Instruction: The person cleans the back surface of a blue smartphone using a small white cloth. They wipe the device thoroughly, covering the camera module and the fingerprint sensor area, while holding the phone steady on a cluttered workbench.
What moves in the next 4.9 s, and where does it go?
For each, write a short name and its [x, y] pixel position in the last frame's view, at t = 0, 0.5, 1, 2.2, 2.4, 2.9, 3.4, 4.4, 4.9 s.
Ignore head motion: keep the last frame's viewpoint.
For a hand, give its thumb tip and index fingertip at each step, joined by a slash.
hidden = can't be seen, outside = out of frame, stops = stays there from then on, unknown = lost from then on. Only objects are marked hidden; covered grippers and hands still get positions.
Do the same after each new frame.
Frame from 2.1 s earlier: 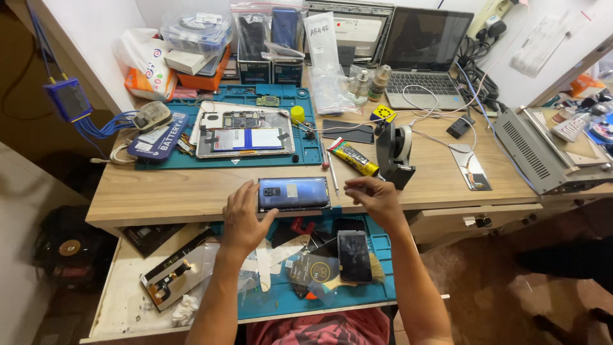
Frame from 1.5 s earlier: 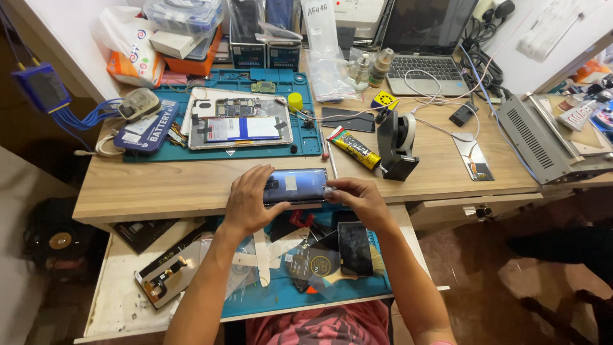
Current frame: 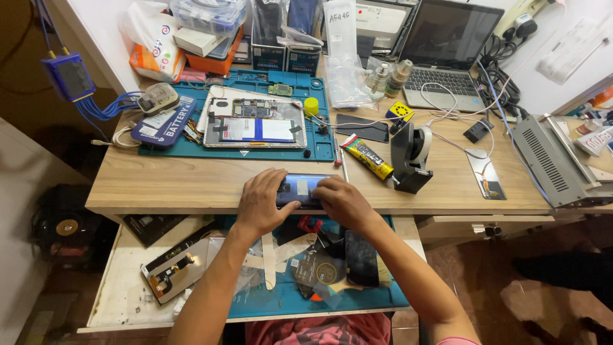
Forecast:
small white cloth: [315, 193] [311, 194] hidden [341, 175] [327, 179] [315, 182] hidden hidden [316, 185]
right hand: [321, 196]/[314, 197] [319, 197]/[311, 198] [322, 180]/[315, 181] [340, 180]/[339, 176] [328, 181]/[325, 174] [318, 185]/[315, 186] [323, 179]/[319, 179] [319, 172]/[316, 175] [323, 186]/[317, 189]

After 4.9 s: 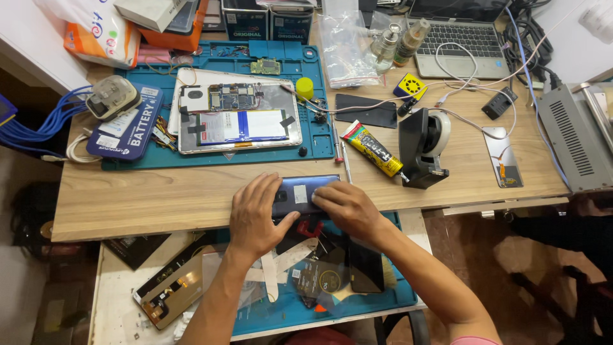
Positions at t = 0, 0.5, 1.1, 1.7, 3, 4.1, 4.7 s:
small white cloth: [313, 197] [308, 196] hidden hidden [325, 195] [334, 193] [334, 175]
right hand: [321, 200]/[315, 201] [312, 199]/[307, 198] [311, 185]/[307, 187] [314, 190]/[308, 191] [330, 199]/[323, 199] [339, 196]/[333, 197] [342, 174]/[334, 175]

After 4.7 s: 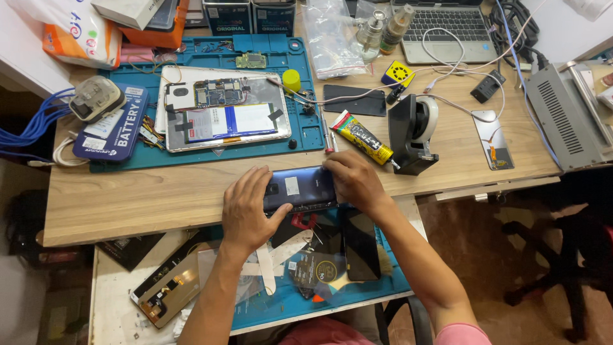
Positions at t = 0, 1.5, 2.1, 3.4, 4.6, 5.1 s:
small white cloth: [324, 167] hidden hidden hidden [323, 177] [336, 173]
right hand: [331, 165]/[324, 166] [315, 167]/[311, 172] [313, 171]/[310, 176] [333, 165]/[327, 168] [330, 175]/[323, 176] [343, 172]/[336, 172]

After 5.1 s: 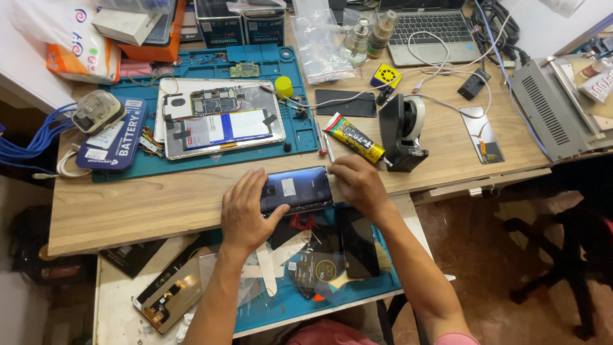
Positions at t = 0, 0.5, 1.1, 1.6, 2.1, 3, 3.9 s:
small white cloth: [329, 172] [300, 205] [286, 199] [296, 191] [297, 190] [299, 189] [278, 202]
left hand: [289, 207]/[267, 175] [288, 206]/[266, 175] [279, 206]/[264, 174] [279, 206]/[265, 174] [280, 206]/[265, 174] [273, 210]/[259, 172] [260, 213]/[251, 173]
right hand: [335, 171]/[329, 171] [305, 209]/[303, 211] [292, 199]/[288, 200] [302, 196]/[296, 195] [296, 198]/[289, 197] [306, 194]/[298, 193] [284, 207]/[280, 209]

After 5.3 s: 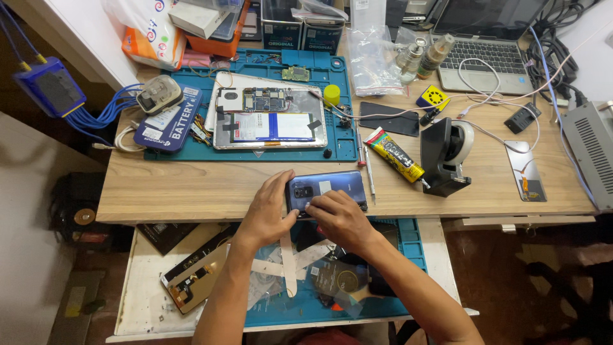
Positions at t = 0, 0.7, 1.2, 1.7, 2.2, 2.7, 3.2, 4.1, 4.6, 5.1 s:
small white cloth: [307, 206] [312, 201] [314, 189] [312, 190] [311, 190] [313, 193] hidden hidden hidden hidden
right hand: [314, 211]/[309, 212] [320, 205]/[313, 206] [322, 192]/[314, 193] [315, 176]/[309, 178] [319, 193]/[312, 193] [322, 195]/[315, 198] [302, 181]/[295, 185] [309, 177]/[307, 182] [315, 176]/[311, 180] [304, 182]/[302, 186]

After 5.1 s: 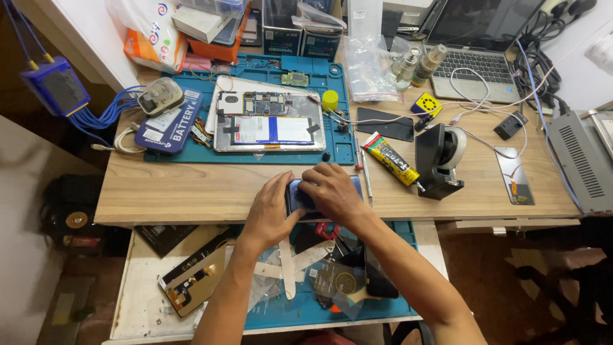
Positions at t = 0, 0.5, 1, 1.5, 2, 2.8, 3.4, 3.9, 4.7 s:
blue smartphone: [325, 196] [325, 197] [325, 197] [325, 195] [327, 196] [323, 196] [324, 193] [325, 196] [318, 208]
left hand: [302, 214]/[291, 172] [303, 213]/[292, 172] [303, 213]/[291, 172] [303, 213]/[291, 172] [304, 213]/[293, 173] [303, 213]/[287, 169] [300, 215]/[276, 164] [300, 210]/[278, 164] [317, 234]/[304, 220]
right hand: [304, 185]/[302, 189] [313, 180]/[310, 184] [318, 176]/[313, 180] [312, 180]/[306, 183] [336, 176]/[332, 178] [313, 178]/[309, 182] [289, 188]/[285, 193] [334, 169]/[328, 169] [343, 209]/[339, 207]

